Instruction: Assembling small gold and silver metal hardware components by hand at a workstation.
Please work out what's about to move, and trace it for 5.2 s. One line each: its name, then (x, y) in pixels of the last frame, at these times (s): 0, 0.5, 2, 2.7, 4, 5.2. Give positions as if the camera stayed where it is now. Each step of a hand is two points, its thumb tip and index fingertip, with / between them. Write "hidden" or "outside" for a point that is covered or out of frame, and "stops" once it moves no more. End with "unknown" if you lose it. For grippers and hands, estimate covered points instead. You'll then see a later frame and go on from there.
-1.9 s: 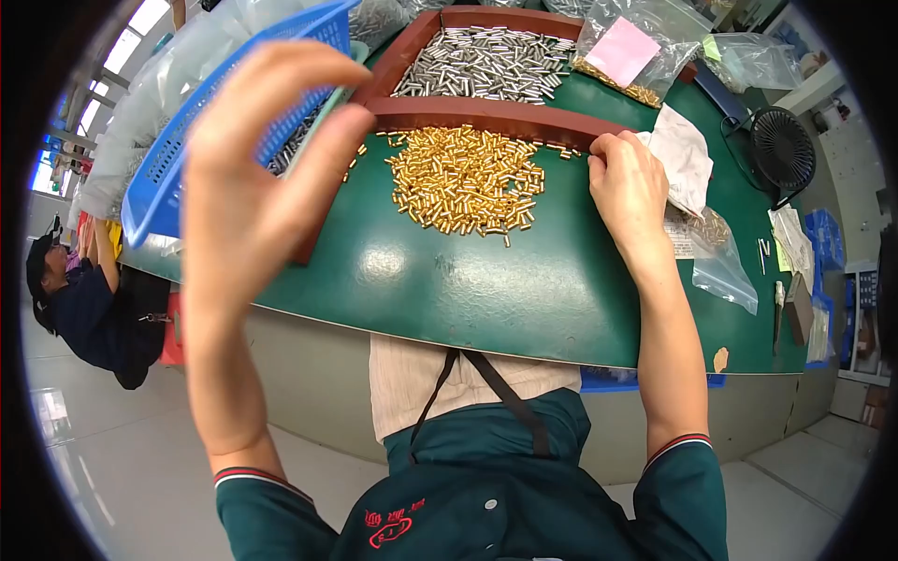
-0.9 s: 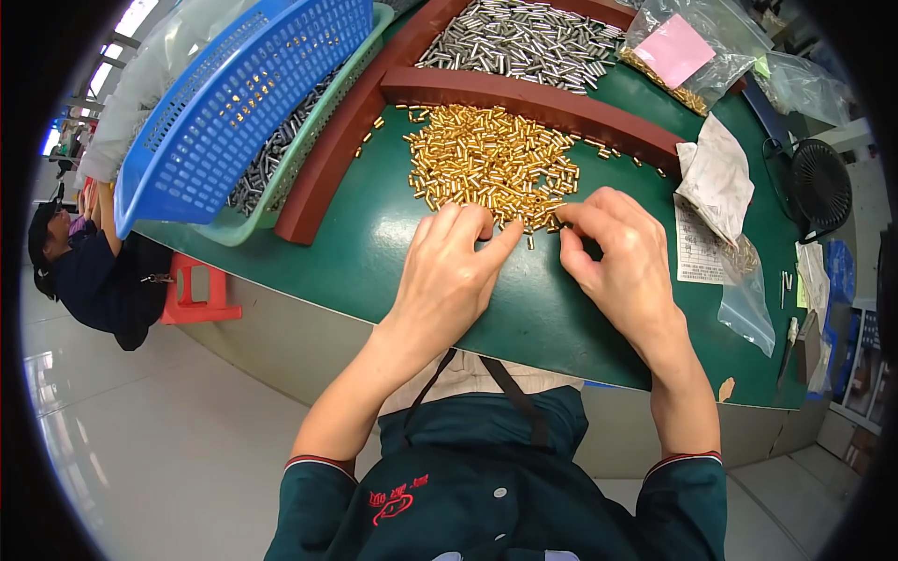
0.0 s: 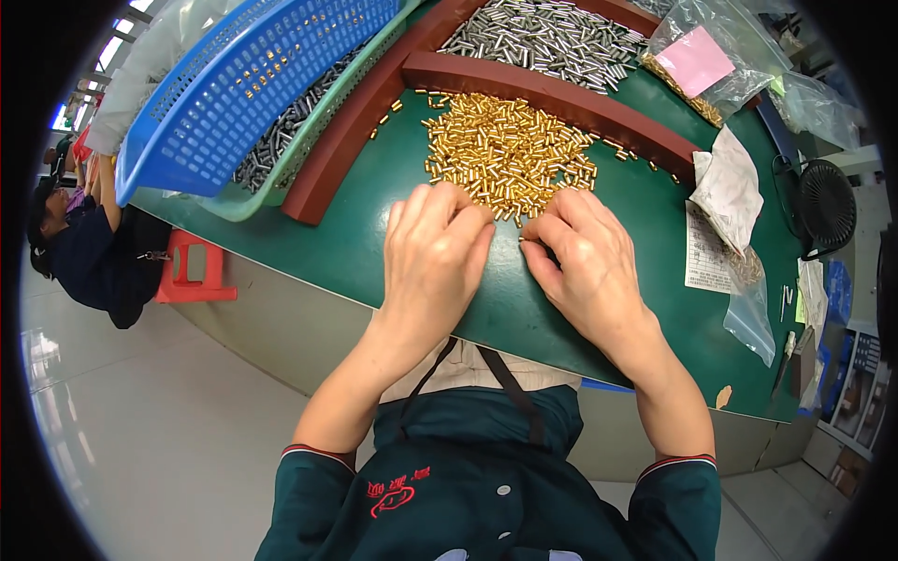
left hand: (481, 233)/(483, 223) (481, 232)/(481, 226) (504, 229)/(502, 222) (498, 249)/(495, 235) (503, 218)/(523, 225) (495, 225)/(530, 236)
right hand: (531, 247)/(537, 241) (545, 267)/(554, 270) (544, 263)/(549, 255) (523, 248)/(520, 233) (559, 216)/(532, 220) (520, 286)/(510, 272)

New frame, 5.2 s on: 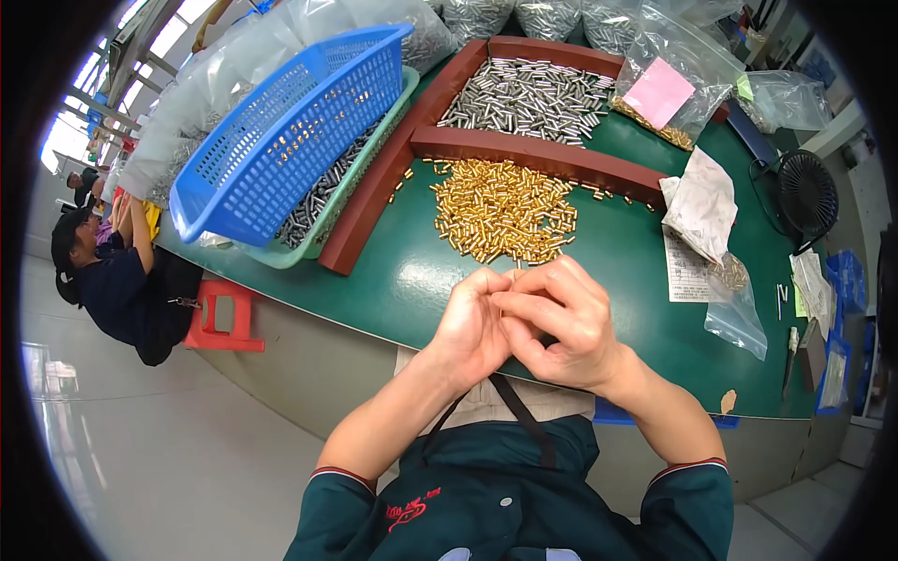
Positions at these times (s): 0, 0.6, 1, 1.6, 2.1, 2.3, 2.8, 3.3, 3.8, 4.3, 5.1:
left hand: (493, 267)/(523, 274) (211, 119)/(211, 120) (355, 173)/(338, 157) (444, 256)/(437, 243) (467, 244)/(467, 235) (478, 234)/(484, 224) (497, 247)/(494, 240) (524, 257)/(529, 243) (526, 258)/(531, 243) (521, 254)/(529, 246) (520, 258)/(531, 260)
right hand: (514, 313)/(503, 300) (591, 219)/(585, 210) (541, 224)/(535, 218) (529, 221)/(529, 218) (539, 238)/(539, 230) (544, 259)/(548, 252) (543, 269)/(548, 261) (532, 259)/(533, 254) (536, 254)/(530, 255) (538, 251)/(529, 259) (534, 255)/(535, 263)

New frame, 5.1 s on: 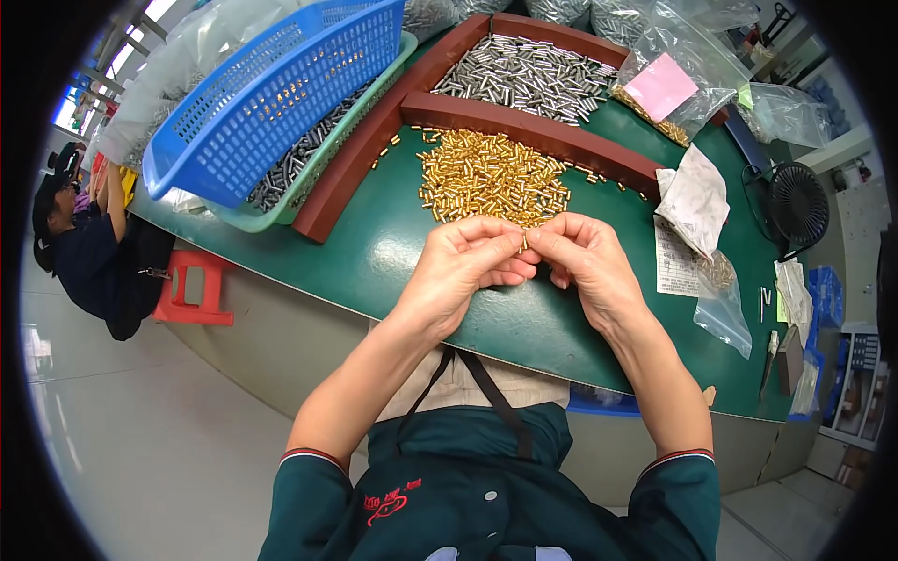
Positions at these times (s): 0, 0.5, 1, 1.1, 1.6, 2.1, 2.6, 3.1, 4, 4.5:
left hand: (510, 235)/(521, 238) (504, 230)/(520, 239) (507, 238)/(528, 248) (509, 240)/(530, 249) (475, 214)/(491, 228) (229, 57)/(223, 58) (477, 212)/(482, 199) (486, 209)/(487, 201) (480, 239)/(482, 229) (500, 243)/(499, 229)
right hand: (525, 233)/(525, 241) (528, 229)/(525, 249) (524, 237)/(531, 240) (523, 235)/(530, 240) (538, 221)/(543, 226) (544, 212)/(547, 211) (504, 220)/(507, 212) (509, 222)/(515, 217) (522, 235)/(517, 228) (522, 242)/(520, 219)

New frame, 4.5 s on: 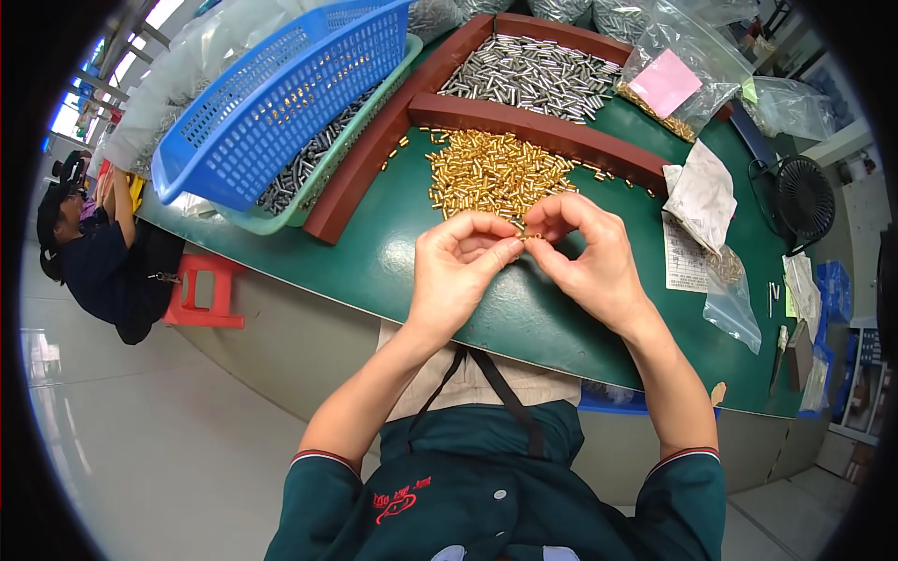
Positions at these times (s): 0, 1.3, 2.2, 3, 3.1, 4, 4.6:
small bunch of gold metal caps: (526, 237) (518, 238) (443, 90) hidden hidden hidden hidden
left hand: (510, 241)/(509, 227) (515, 245)/(504, 220) (481, 234)/(482, 226) (487, 237)/(488, 229) (490, 238)/(489, 229) (509, 252)/(514, 241) (513, 254)/(515, 246)
right hand: (532, 239)/(530, 217) (525, 248)/(519, 226) (443, 83)/(438, 92) (538, 189)/(538, 181) (549, 215)/(550, 210) (556, 227)/(555, 216) (572, 241)/(572, 242)

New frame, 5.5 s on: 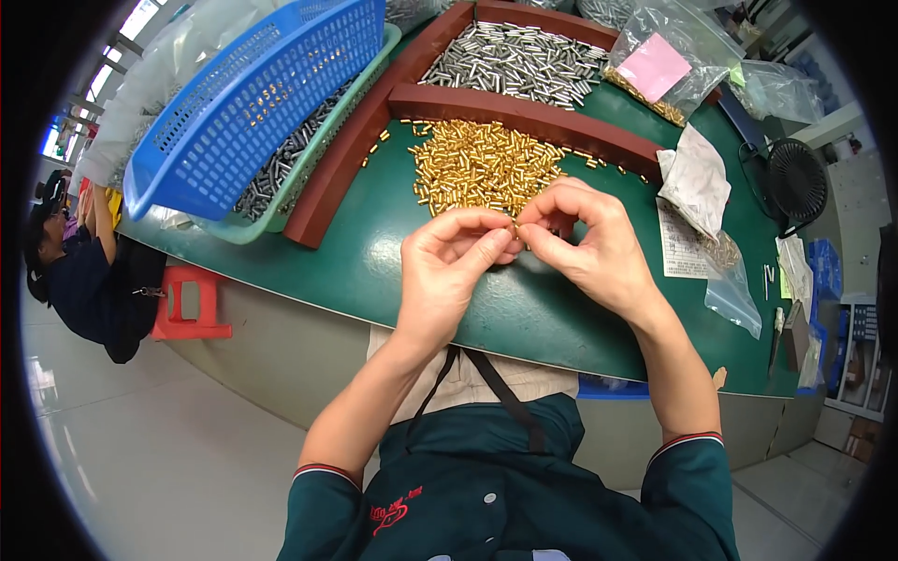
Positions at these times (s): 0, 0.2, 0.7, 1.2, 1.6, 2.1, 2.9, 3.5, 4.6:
small bunch of gold metal caps: (514, 229) (510, 229) (505, 233) (505, 236) (502, 238) (560, 198) hidden hidden hidden
left hand: (500, 236)/(501, 224) (500, 237)/(502, 218) (499, 246)/(495, 227) (492, 242)/(492, 225) (491, 240)/(486, 219) (477, 244)/(479, 236) (481, 244)/(478, 239) (450, 220)/(450, 215) (452, 171)/(450, 160)
right hand: (523, 235)/(526, 226) (515, 232)/(517, 226) (514, 241)/(510, 225) (509, 247)/(507, 230) (510, 242)/(505, 228) (565, 179)/(546, 196) (231, 40)/(234, 35) (471, 163)/(482, 149) (478, 170)/(484, 161)

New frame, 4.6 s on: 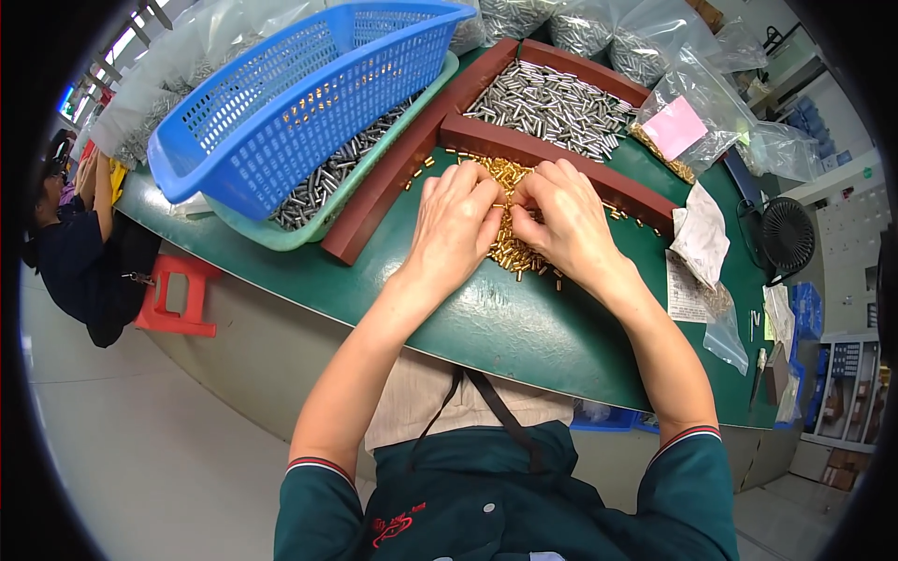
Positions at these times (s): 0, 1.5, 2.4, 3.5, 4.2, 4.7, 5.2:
small bunch of gold metal caps: hidden (549, 247) (550, 256) (549, 255) (567, 244) (519, 134) hidden
left hand: (493, 209)/(494, 199) (535, 253)/(539, 241) (537, 262)/(551, 242) (536, 255)/(552, 235) (523, 243)/(533, 216) (499, 227)/(508, 214) (442, 205)/(449, 193)
right hand: (517, 212)/(524, 204) (550, 256)/(557, 245) (549, 260)/(543, 250) (549, 250)/(543, 248) (573, 237)/(563, 239) (524, 132)/(503, 138) (322, 33)/(318, 27)

